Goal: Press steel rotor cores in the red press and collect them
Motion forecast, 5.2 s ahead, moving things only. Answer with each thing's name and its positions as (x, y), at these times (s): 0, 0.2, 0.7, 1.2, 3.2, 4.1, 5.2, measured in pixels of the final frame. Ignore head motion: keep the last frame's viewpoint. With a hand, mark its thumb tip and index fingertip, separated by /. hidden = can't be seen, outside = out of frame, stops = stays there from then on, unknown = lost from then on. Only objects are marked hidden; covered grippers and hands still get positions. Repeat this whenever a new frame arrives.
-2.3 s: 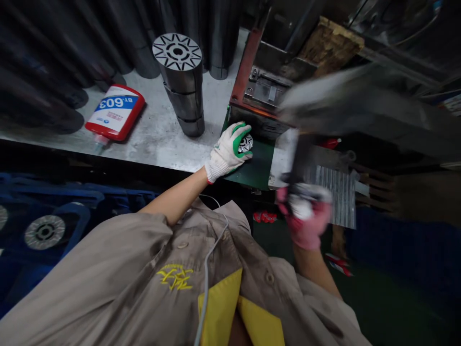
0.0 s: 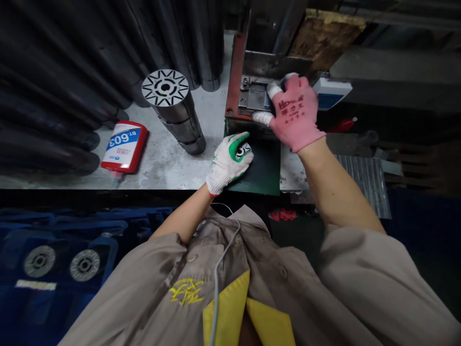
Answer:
round slotted steel rotor core: (243, 151) (243, 152) (243, 152) (241, 158) (245, 151) (245, 151) (248, 165)
left hand: (255, 153)/(247, 135) (258, 158)/(246, 134) (258, 164)/(244, 133) (256, 163)/(247, 135) (255, 160)/(247, 134) (255, 151)/(250, 136) (233, 145)/(229, 131)
right hand: (252, 112)/(271, 103) (251, 114)/(263, 114) (250, 130)/(252, 126) unknown

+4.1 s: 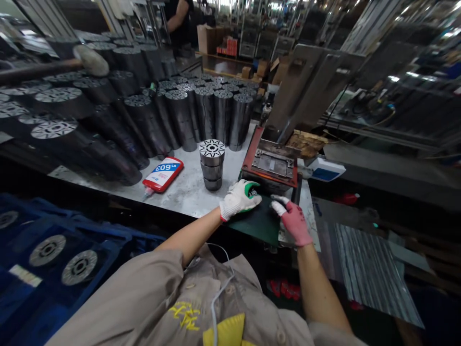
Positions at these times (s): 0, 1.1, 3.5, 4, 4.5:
round slotted steel rotor core: (252, 194) (253, 206) (136, 230) (22, 228) (22, 231)
left hand: (260, 197)/(258, 185) (244, 188)/(243, 178) (175, 235)/(174, 202) (53, 210)/(18, 216) (151, 191)/(141, 162)
right hand: (273, 201)/(269, 198) (250, 220)/(256, 195) unknown

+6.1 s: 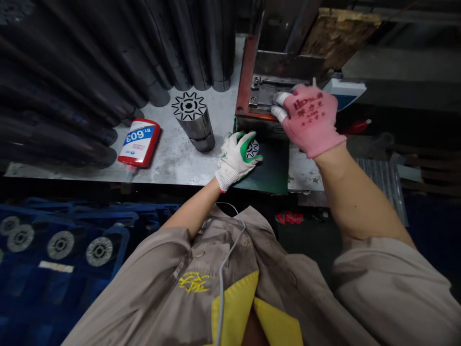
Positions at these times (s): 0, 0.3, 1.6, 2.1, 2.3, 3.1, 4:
right hand: (271, 116)/(274, 111) (258, 148)/(257, 150) unknown

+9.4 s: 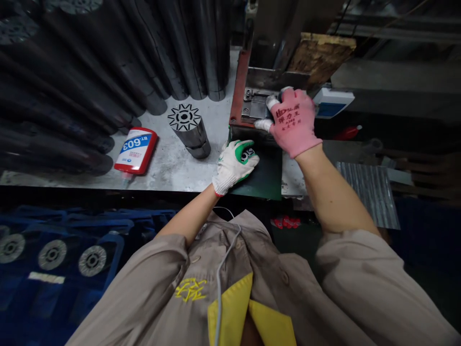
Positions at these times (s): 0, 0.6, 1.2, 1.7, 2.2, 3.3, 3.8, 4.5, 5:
left hand: (257, 157)/(253, 143) (258, 165)/(247, 141) (255, 165)/(253, 144) (258, 157)/(252, 142) (258, 167)/(250, 141) (257, 158)/(252, 144) (259, 166)/(248, 141) (258, 167)/(251, 142) (257, 161)/(253, 142)
right hand: (254, 114)/(269, 110) (256, 136)/(256, 132) (253, 161)/(248, 163) (255, 115)/(275, 111) (252, 157)/(251, 156) (252, 132)/(259, 124) (257, 149)/(254, 148) (259, 137)/(259, 136) (252, 143)/(257, 137)

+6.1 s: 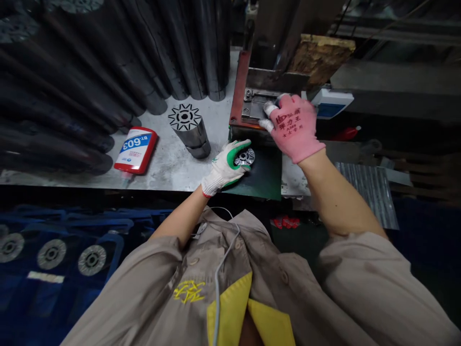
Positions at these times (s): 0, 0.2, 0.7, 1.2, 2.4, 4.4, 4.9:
round slotted steel rotor core: (244, 159) (243, 160) (244, 160) (247, 156) (250, 151) (256, 156) (248, 163)
left hand: (255, 169)/(250, 143) (256, 167)/(251, 143) (253, 166)/(253, 144) (255, 159)/(252, 142) (257, 155)/(255, 145) (245, 148)/(249, 139) (256, 169)/(253, 147)
right hand: (256, 119)/(266, 118) (251, 155)/(249, 154) (247, 161)/(247, 161) (255, 116)/(271, 114) (253, 111)/(262, 113) (244, 173)/(256, 139) (272, 161)/(273, 151)

